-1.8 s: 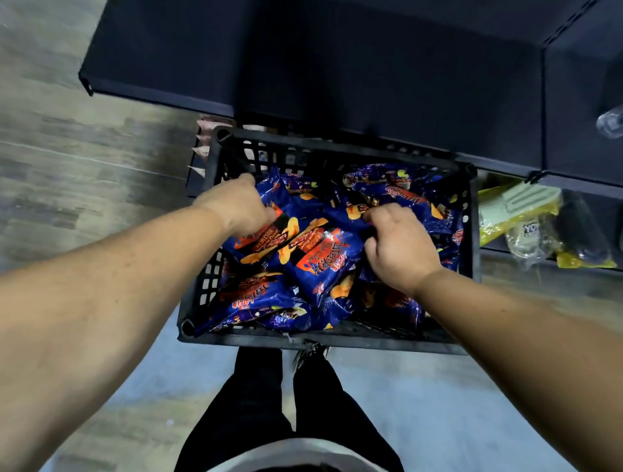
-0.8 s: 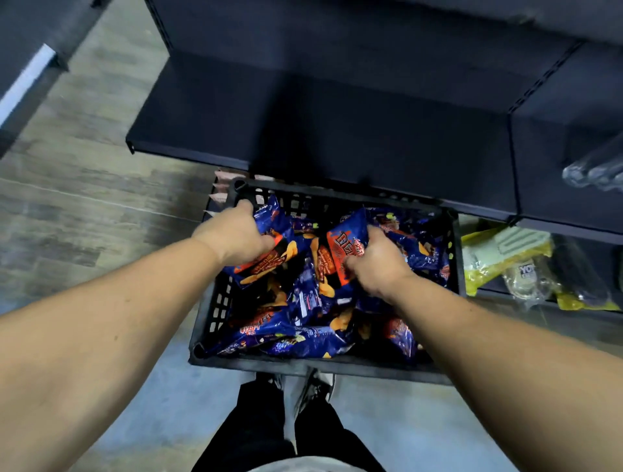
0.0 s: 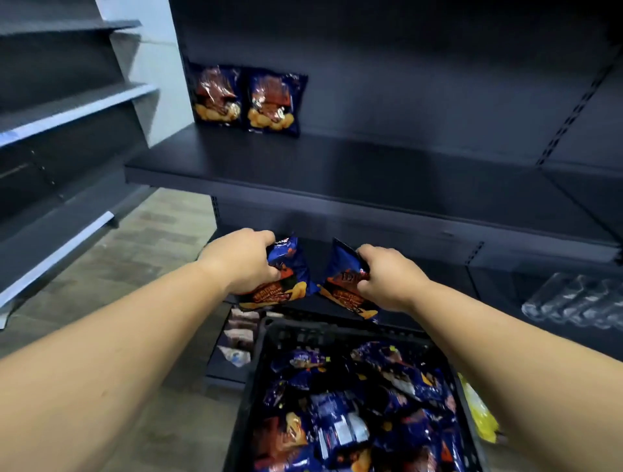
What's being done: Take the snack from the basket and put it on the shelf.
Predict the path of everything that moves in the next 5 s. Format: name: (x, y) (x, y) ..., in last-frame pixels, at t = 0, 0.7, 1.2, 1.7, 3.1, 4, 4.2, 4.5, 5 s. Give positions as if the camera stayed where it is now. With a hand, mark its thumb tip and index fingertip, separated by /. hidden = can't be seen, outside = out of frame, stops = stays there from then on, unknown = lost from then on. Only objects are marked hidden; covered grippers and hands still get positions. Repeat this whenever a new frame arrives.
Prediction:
blue chip bag: (280, 276) (175, 130) (194, 100) (212, 95) (210, 95) (206, 99) (206, 99) (206, 99) hidden
blue chip bag: (348, 282) (266, 140) (267, 110) (264, 102) (266, 107) (266, 109) (266, 109) (266, 109) hidden
left hand: (283, 270)/(268, 254) (172, 115)/(168, 89) (203, 90)/(205, 67) (225, 92)/(225, 78) (226, 87)/(229, 60) (292, 170)/(287, 158) (309, 211)/(304, 201) (305, 268)/(303, 260) (312, 350)/(307, 332)
right hand: (359, 278)/(356, 266) (280, 130)/(281, 115) (255, 107)/(273, 81) (247, 96)/(264, 75) (249, 91)/(267, 68) (310, 169)/(326, 148) (327, 220)/(343, 202) (336, 284)/(350, 267) (354, 356)/(365, 340)

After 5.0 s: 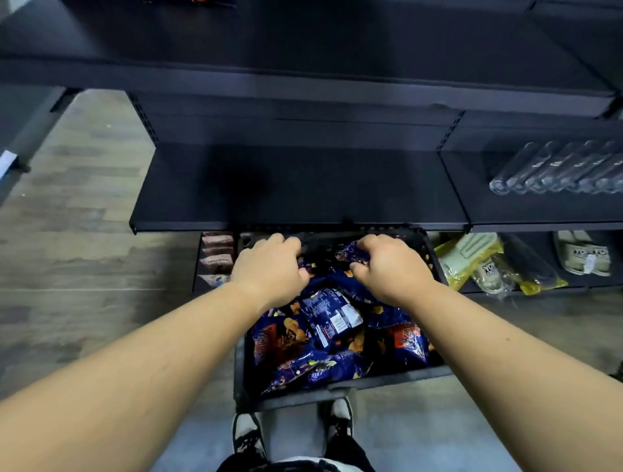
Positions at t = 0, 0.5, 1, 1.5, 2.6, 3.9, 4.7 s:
blue chip bag: (292, 370) (292, 370) (292, 370) (290, 331) (322, 298) (311, 302) (297, 304)
blue chip bag: hidden hidden (365, 278) (365, 278) (365, 278) (357, 283) (344, 290)
left hand: (306, 262)/(297, 246) (328, 321)/(312, 300) (304, 373)/(287, 332) (292, 310)/(289, 300) (306, 299)/(294, 287) (299, 299)/(295, 292) (290, 298)/(282, 287)
right hand: (351, 260)/(359, 242) (374, 289)/(375, 274) (354, 313)/(355, 300) (349, 312)/(351, 299) (355, 300)/(352, 292) (364, 306)/(367, 275) (354, 314)/(359, 316)

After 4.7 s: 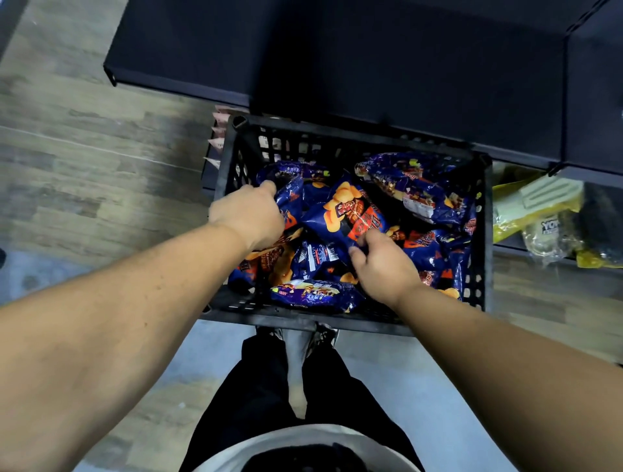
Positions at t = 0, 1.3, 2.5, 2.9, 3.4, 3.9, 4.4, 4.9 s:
blue chip bag: (283, 216) (286, 203) outside outside outside outside outside outside
blue chip bag: (348, 213) (362, 208) outside hidden hidden outside outside outside
left hand: (275, 207)/(270, 191) (278, 185)/(270, 176) outside unknown
right hand: (351, 246)/(358, 249) (356, 210)/(391, 196) outside unknown

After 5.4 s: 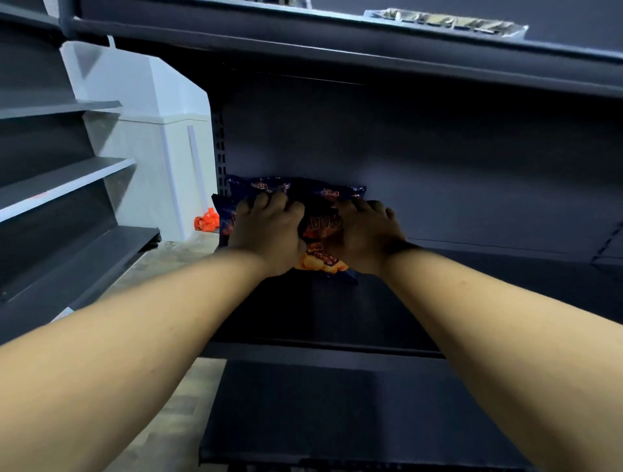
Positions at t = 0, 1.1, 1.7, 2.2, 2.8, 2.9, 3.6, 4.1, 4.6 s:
left hand: (303, 235)/(300, 203) outside/(570, 455) outside outside outside outside outside outside outside
right hand: (315, 238)/(332, 191) outside outside outside outside outside outside outside outside

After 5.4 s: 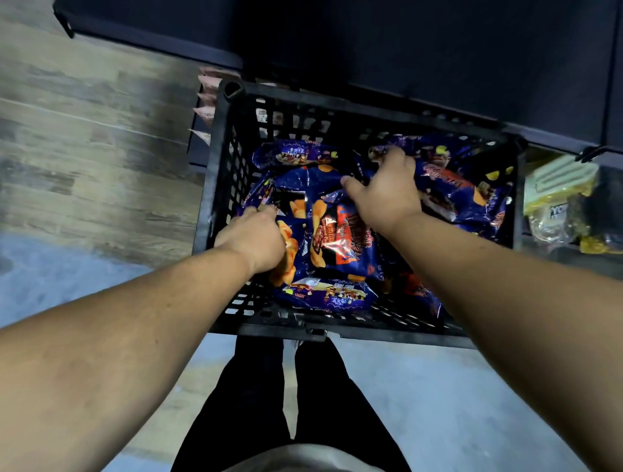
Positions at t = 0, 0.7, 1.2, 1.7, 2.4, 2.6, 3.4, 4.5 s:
blue chip bag: (343, 236) (329, 235) (336, 220) (344, 223) (355, 220) (366, 194) outside hidden
blue chip bag: (280, 252) (280, 252) (279, 247) (284, 243) (296, 221) (294, 197) outside hidden
left hand: (269, 231)/(270, 210) (274, 238)/(269, 222) (267, 236)/(254, 217) (273, 230)/(253, 211) (291, 225)/(269, 187) (296, 200)/(274, 152) unknown
right hand: (347, 173)/(390, 146) (333, 222)/(375, 209) (336, 198)/(351, 180) (343, 202)/(350, 180) (358, 216)/(369, 177) (382, 190)/(377, 152) outside unknown

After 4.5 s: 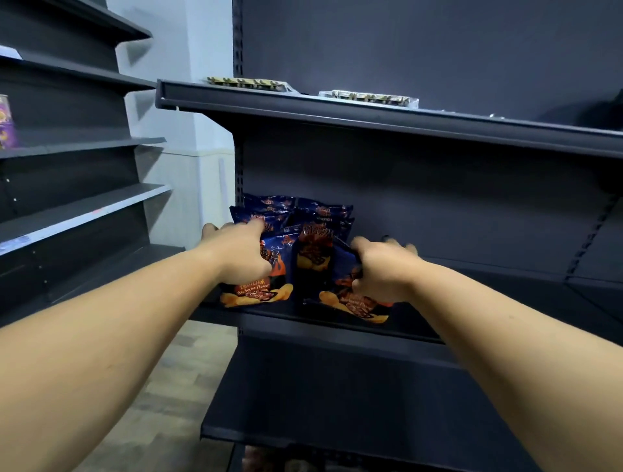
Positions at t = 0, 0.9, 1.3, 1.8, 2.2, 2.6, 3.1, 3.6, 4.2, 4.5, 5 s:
blue chip bag: (354, 284) (312, 250) (309, 248) (310, 255) (310, 255) (310, 255) (310, 255) (310, 255) hidden hidden hidden
blue chip bag: (264, 272) (256, 243) (255, 241) (248, 241) (248, 241) (248, 241) (248, 241) (248, 241) hidden hidden hidden
left hand: (266, 261)/(262, 234) (260, 246)/(272, 212) (259, 243)/(274, 202) (275, 236)/(282, 202) (309, 254)/(306, 219) (407, 311)/(391, 277) (448, 364)/(427, 335) outside/(400, 459) outside outside outside
right hand: (354, 277)/(352, 254) (309, 241)/(309, 222) (296, 242)/(305, 204) (291, 243)/(302, 204) (320, 250)/(333, 217) (428, 317)/(436, 278) (474, 370)/(481, 331) outside/(459, 461) outside outside outside

